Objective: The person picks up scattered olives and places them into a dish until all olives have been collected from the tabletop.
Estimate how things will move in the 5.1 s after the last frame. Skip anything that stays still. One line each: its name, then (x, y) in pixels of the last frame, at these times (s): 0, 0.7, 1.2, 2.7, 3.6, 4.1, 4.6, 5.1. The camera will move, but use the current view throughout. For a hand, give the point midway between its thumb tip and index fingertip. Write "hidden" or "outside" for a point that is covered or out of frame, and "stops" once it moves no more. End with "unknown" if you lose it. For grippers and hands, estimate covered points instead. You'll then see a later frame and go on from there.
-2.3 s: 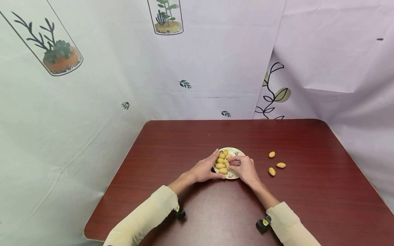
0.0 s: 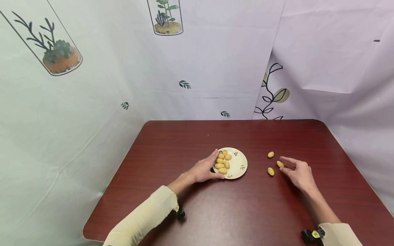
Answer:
yellow olive: (280, 164) (278, 164) (278, 164) (270, 156) (238, 156) (231, 158) stops
right hand: (280, 165) (279, 164) (278, 164) (271, 155) (239, 156) (231, 159) stops

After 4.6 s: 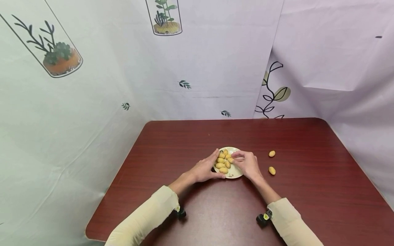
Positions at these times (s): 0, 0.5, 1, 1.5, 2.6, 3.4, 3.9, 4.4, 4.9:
right hand: (231, 160) (230, 161) (232, 160) (244, 153) (269, 167) stops

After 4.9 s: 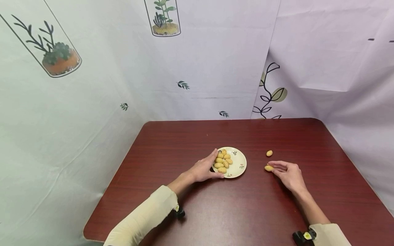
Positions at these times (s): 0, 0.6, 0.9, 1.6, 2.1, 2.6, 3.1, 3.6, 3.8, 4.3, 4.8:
yellow olive: (269, 168) (264, 164) (258, 160) (238, 153) (232, 154) stops
right hand: (269, 167) (264, 164) (257, 159) (239, 152) (232, 152) (230, 153) (230, 153) (233, 150) (236, 149) (253, 147) (268, 148)

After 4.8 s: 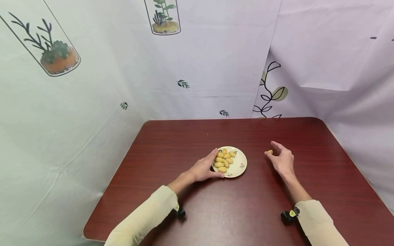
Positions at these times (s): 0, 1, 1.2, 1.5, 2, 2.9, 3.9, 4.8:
yellow olive: (270, 152) (270, 152) (270, 152) (269, 153) (267, 153) (264, 152) (243, 155) (233, 165)
right hand: (268, 147) (269, 151) (269, 151) (269, 151) (268, 151) (263, 151) (242, 155) (232, 165)

